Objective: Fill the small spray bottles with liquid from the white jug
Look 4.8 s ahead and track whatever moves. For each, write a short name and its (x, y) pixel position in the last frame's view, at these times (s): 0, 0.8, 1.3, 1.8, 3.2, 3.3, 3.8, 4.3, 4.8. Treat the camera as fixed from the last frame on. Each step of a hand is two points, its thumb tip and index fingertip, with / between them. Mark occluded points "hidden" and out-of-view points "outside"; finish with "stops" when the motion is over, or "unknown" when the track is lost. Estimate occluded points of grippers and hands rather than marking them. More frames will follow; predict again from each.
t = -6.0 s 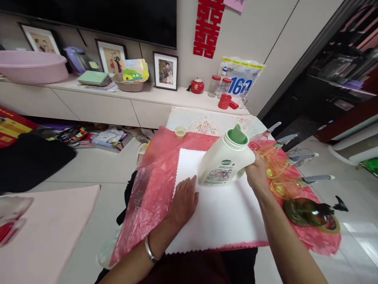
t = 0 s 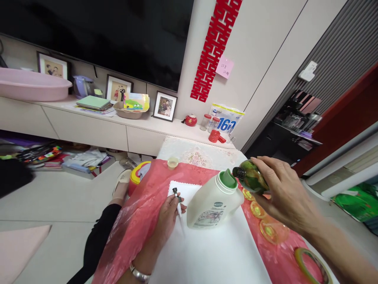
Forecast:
dark green round bottle: (253, 176) (252, 171) (253, 169) (255, 168) (257, 164) (257, 164) (257, 163) (256, 162) (256, 159)
right hand: (260, 184)/(252, 162) (265, 179)/(250, 158) (266, 178)/(251, 157) (267, 176)/(251, 156) (267, 168)/(252, 153) (268, 168)/(252, 153) (270, 166)/(249, 153) (263, 165)/(246, 155) (258, 165)/(242, 158)

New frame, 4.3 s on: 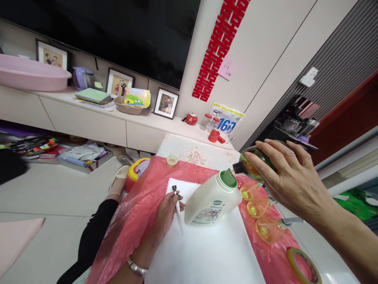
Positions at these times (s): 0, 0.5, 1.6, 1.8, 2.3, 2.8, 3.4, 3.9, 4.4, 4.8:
dark green round bottle: (257, 163) (258, 160) (260, 159) (259, 160) (273, 194) (211, 271) (197, 269) (197, 272) (198, 275) (196, 279)
black pump head with tube: (176, 194) (176, 194) (176, 194) (176, 194) (176, 196) (155, 206) (166, 222) (179, 237) stops
left hand: (179, 195)/(179, 193) (179, 195)/(179, 193) (179, 195)/(179, 194) (179, 195)/(179, 193) (178, 193)/(177, 193) (155, 201)/(157, 204) (170, 228)/(169, 218) (185, 250)/(185, 234) (188, 253)/(188, 237) (186, 254)/(186, 234)
right hand: (264, 166)/(248, 156) (260, 166)/(244, 158) (261, 164)/(243, 157) (258, 166)/(243, 158) (263, 202)/(271, 170) outside/(214, 241) outside/(203, 238) outside/(204, 236) outside/(203, 240) outside/(201, 241)

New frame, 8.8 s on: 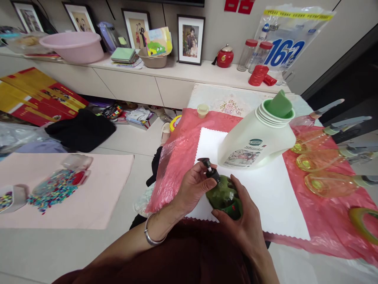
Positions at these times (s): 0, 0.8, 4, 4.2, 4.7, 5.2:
dark green round bottle: (224, 197) (223, 196) (221, 114) stops
black pump head with tube: (209, 168) (209, 168) (228, 97) stops
yellow clear spray bottle: (327, 184) (327, 184) (335, 187) (348, 189) (295, 206) (229, 233)
grey trigger spray head with tube: (367, 180) (367, 180) outside outside (375, 202) (256, 220)
left hand: (217, 179)/(216, 167) (218, 179)/(212, 166) (211, 180)/(218, 173) (211, 180)/(218, 173) (225, 191)/(235, 179) (240, 228)/(252, 221)
right hand: (216, 205)/(232, 176) (217, 204)/(232, 176) (328, 180)/(349, 183) (337, 188)/(359, 184) (288, 227)/(294, 183) (227, 237)/(227, 200)

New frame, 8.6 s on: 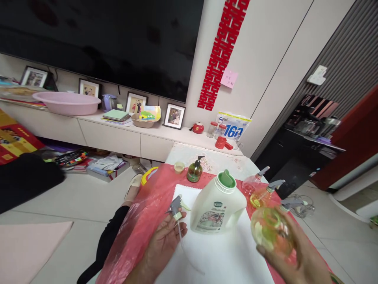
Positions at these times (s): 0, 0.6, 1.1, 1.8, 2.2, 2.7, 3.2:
yellow clear spray bottle: (273, 234) (253, 179) (249, 175) (246, 172) stops
grey trigger spray head with tube: (176, 207) (179, 214) stops
left hand: (177, 219)/(178, 213) (181, 224)/(183, 218) stops
right hand: (265, 229)/(277, 204) (260, 186)/(257, 165) (261, 181)/(253, 161) (263, 177)/(251, 159) (266, 177)/(252, 157) stops

